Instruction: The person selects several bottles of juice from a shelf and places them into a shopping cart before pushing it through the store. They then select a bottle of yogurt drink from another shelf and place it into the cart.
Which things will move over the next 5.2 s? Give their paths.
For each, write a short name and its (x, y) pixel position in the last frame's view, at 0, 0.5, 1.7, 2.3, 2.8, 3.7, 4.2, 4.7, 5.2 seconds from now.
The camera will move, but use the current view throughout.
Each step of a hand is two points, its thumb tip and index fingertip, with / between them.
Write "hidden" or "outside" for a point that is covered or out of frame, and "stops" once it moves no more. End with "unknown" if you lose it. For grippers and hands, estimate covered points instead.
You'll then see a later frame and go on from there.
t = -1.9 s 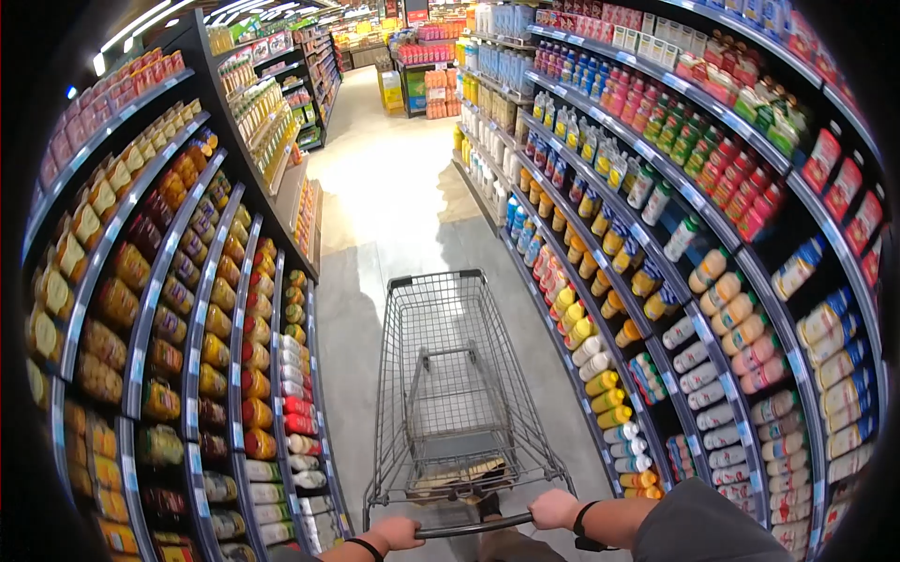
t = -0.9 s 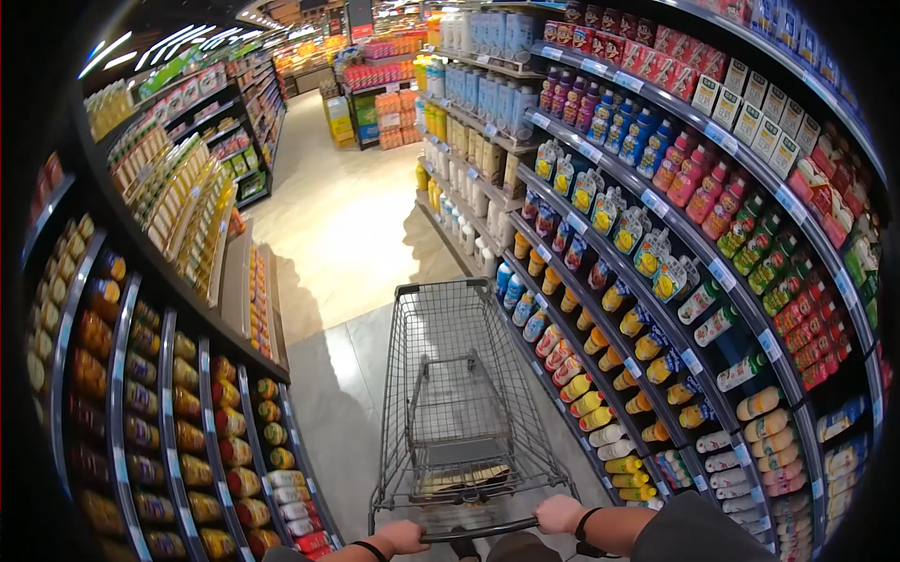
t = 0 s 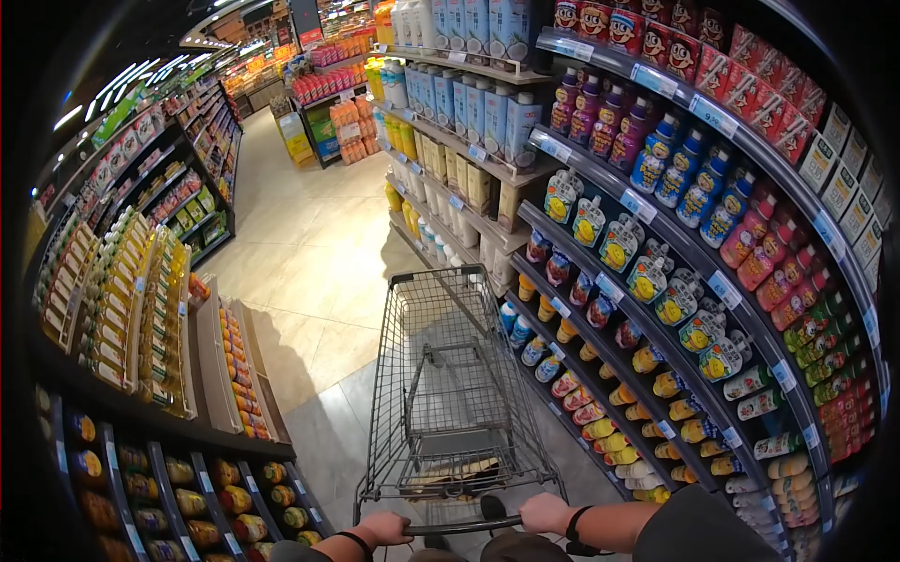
metal shopping cart: (450, 393) (422, 368) (376, 333) (389, 333) (392, 335) (387, 343) (370, 335) (364, 338) (367, 343)
left hand: (413, 540)/(403, 534) (344, 484)/(338, 474) (284, 420)/(282, 392) (294, 412)/(288, 391) (279, 414)/(279, 389) (303, 401)/(305, 385) (263, 431)/(271, 397) (272, 425)/(270, 389) (308, 419)/(302, 409)
right hand: (529, 523)/(532, 521) (453, 503)/(462, 503) (439, 491)/(445, 484) (560, 512)/(563, 506) outside outside outside (511, 545)/(511, 546) (569, 512)/(568, 513)

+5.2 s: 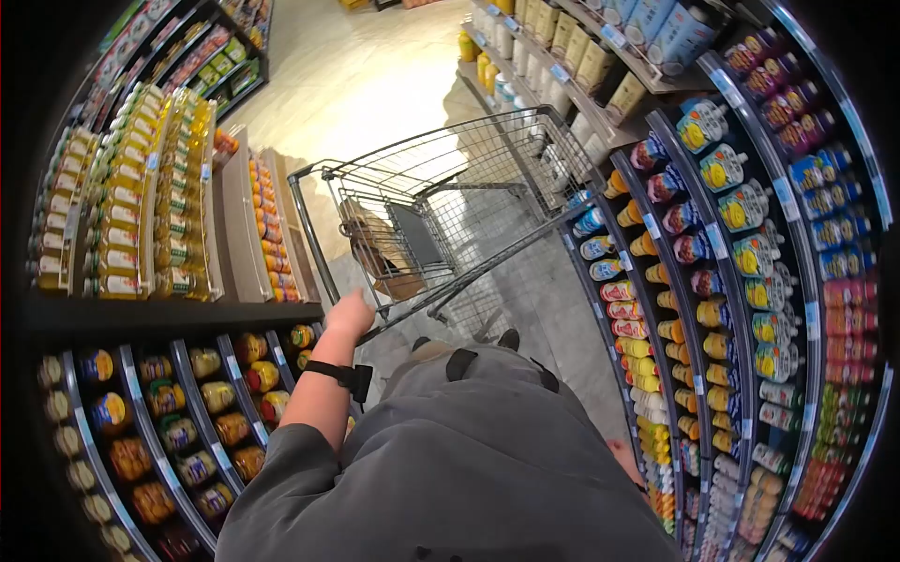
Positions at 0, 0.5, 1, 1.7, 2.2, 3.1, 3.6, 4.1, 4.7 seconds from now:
metal shopping cart: (436, 211) (434, 207) (433, 214) (425, 216) (426, 218) (418, 220) stops
brown paper bag: (378, 250) (378, 250) (378, 250) (378, 250) (378, 250) (378, 250) (378, 250) (384, 259) (364, 274)
left hand: (368, 309)/(358, 294) (354, 263)/(346, 256) (352, 234)/(345, 240) (325, 237)/(322, 242) (323, 253)/(320, 258) (280, 330)/(278, 333) (299, 260)/(302, 260) (386, 264)/(383, 261) (388, 261)/(387, 259)
right hand: (608, 442)/(605, 442) (633, 404)/(630, 405) (617, 410)/(614, 412) (593, 389)/(589, 387) (590, 387)/(586, 386) (591, 406)/(587, 407) (528, 442)/(528, 438) unknown

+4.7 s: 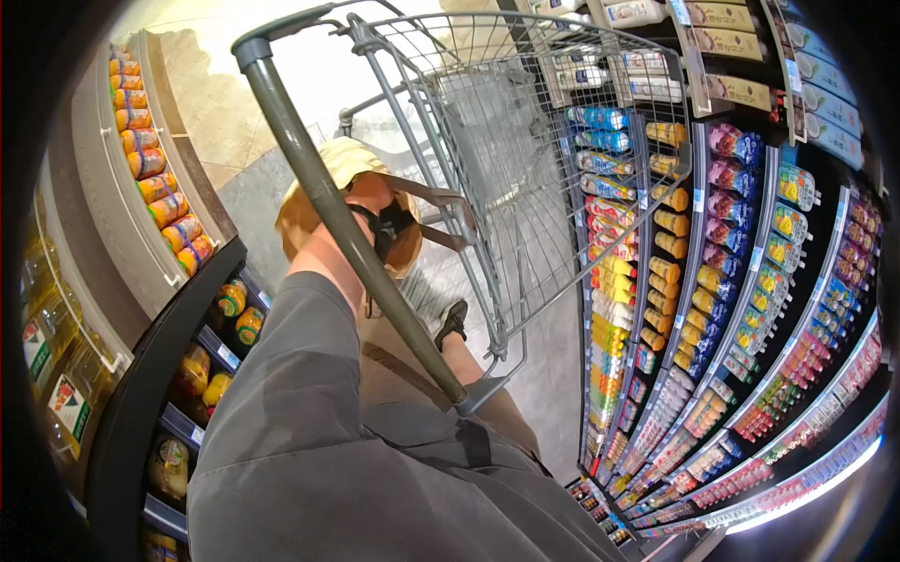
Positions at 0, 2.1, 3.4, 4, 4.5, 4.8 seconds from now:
brown paper bag: (349, 214) (377, 217) (370, 204) stops
small black device with screen: hidden hidden (352, 298) (489, 512) (629, 506) (629, 495)
left hand: (389, 189)/(380, 180) (398, 185)/(405, 181) (340, 282)/(354, 274) (479, 509)/(482, 524) (613, 512)/(642, 512) (608, 507)/(643, 497)

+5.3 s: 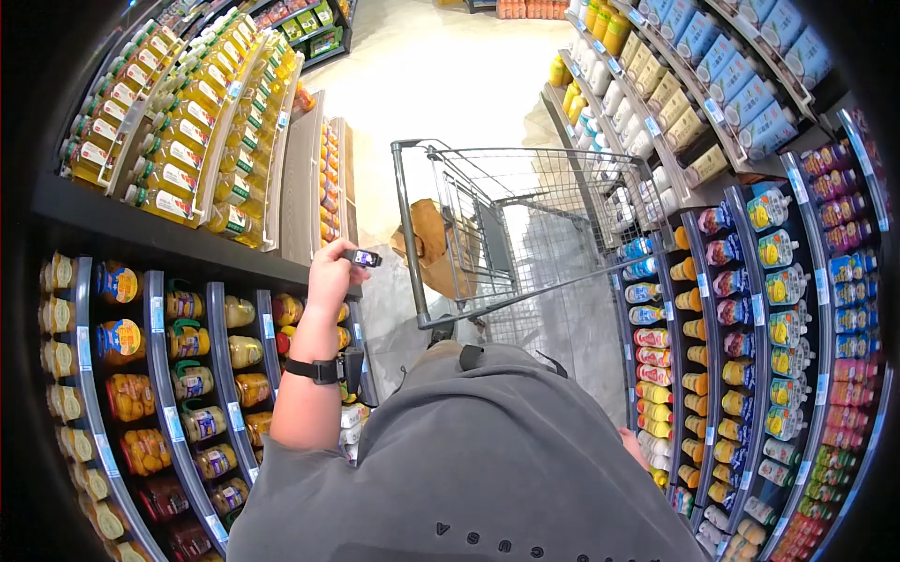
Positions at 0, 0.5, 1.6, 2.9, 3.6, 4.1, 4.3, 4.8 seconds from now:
metal shopping cart: (520, 228) (520, 228) (520, 228) (501, 227) (504, 212) (511, 216) (503, 221) (493, 212)
brown paper bag: (433, 249) (433, 249) (436, 260) (453, 238) stops
small black device with screen: (364, 259) (399, 259) hidden hidden hidden hidden hidden hidden
left hand: (350, 266)/(365, 253) (397, 265)/(401, 268) (422, 275)/(414, 279) (417, 230)/(423, 237) (425, 242)/(426, 241) (423, 236)/(416, 240) (424, 238)/(417, 242) (422, 236)/(410, 248)
right hand: (614, 435)/(608, 431) (576, 448)/(573, 447) (479, 495)/(478, 501) (530, 300)/(527, 298) (428, 251)/(422, 251) (457, 212)/(450, 206) (478, 224)/(472, 219) (566, 343)/(561, 338)

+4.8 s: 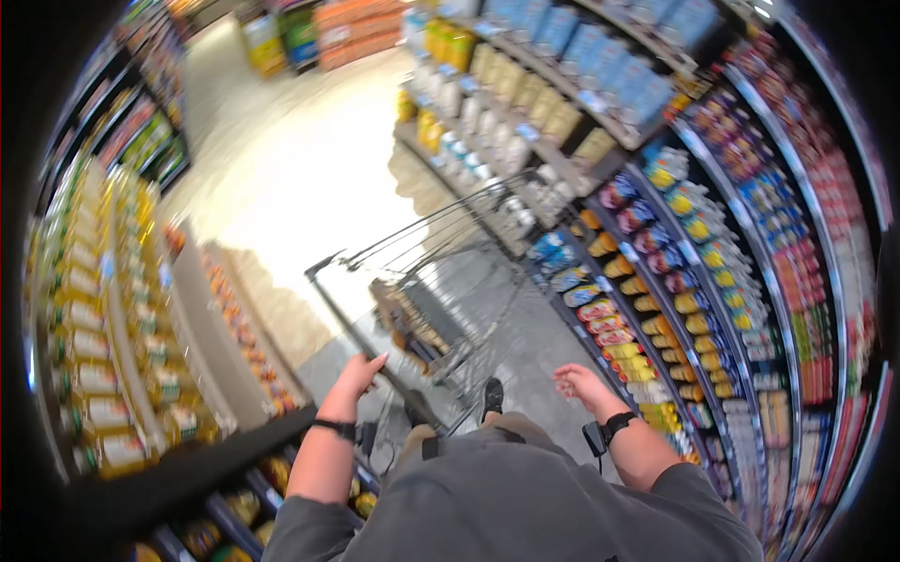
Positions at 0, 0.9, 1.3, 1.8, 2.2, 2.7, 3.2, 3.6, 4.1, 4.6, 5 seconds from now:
metal shopping cart: (436, 295) (448, 272) (443, 266) (442, 262) (437, 261) (422, 261) (415, 260) (418, 245) stops
left hand: (388, 355)/(378, 368) (413, 396)/(386, 392) (403, 390)/(385, 394) (401, 374)/(382, 374) (388, 362)/(366, 361) (366, 356)/(339, 355) (362, 347)/(336, 344) (369, 324)/(352, 321) (373, 316)/(353, 309) (369, 328)/(344, 317) (384, 324)/(350, 315)
right hand: (564, 376)/(556, 373) (637, 466)/(632, 463) (656, 470)/(652, 466) (655, 477)/(651, 475) (660, 459)/(655, 456) (648, 421)/(641, 418) (642, 397)/(635, 395) (637, 374)/(630, 372) (629, 370)/(622, 370) (627, 356)/(620, 357) (648, 358)/(640, 359)

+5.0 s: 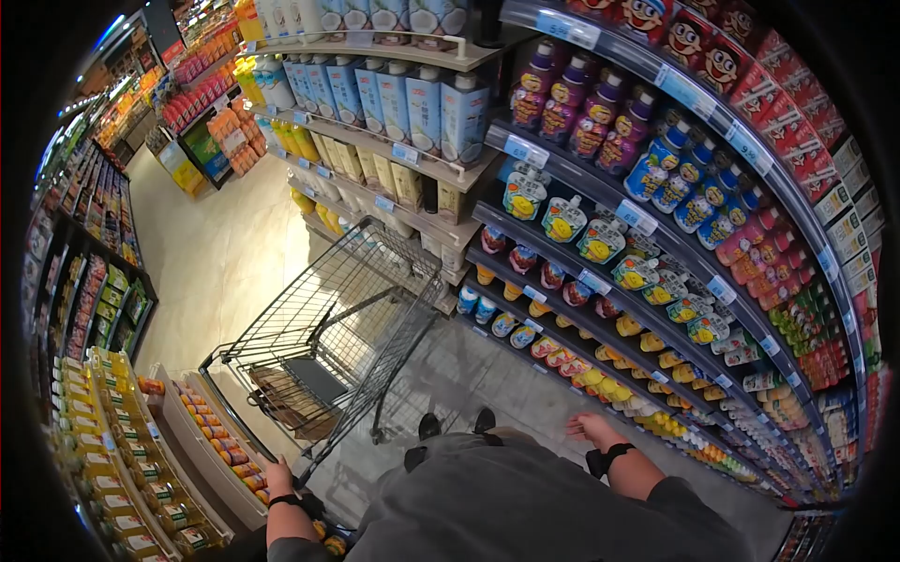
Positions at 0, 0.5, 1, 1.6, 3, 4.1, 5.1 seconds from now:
metal shopping cart: (330, 344) (334, 326) stops
purple cartoon drink bottle: (532, 89) (532, 89) (532, 89) (533, 90) (420, 314) (339, 391) (370, 388)
left hand: (283, 458)/(260, 455) (329, 384)/(314, 375) (468, 167)/(469, 156) (536, 70)/(533, 50) (374, 294)/(371, 297) (323, 388)/(320, 398) (369, 389)/(364, 396)
right hand: (577, 418)/(569, 419) (607, 370)/(600, 369) (599, 221)/(585, 202) (542, 93)/(555, 64) (467, 319)/(447, 307) (336, 379)/(342, 378) (362, 387)/(363, 391)

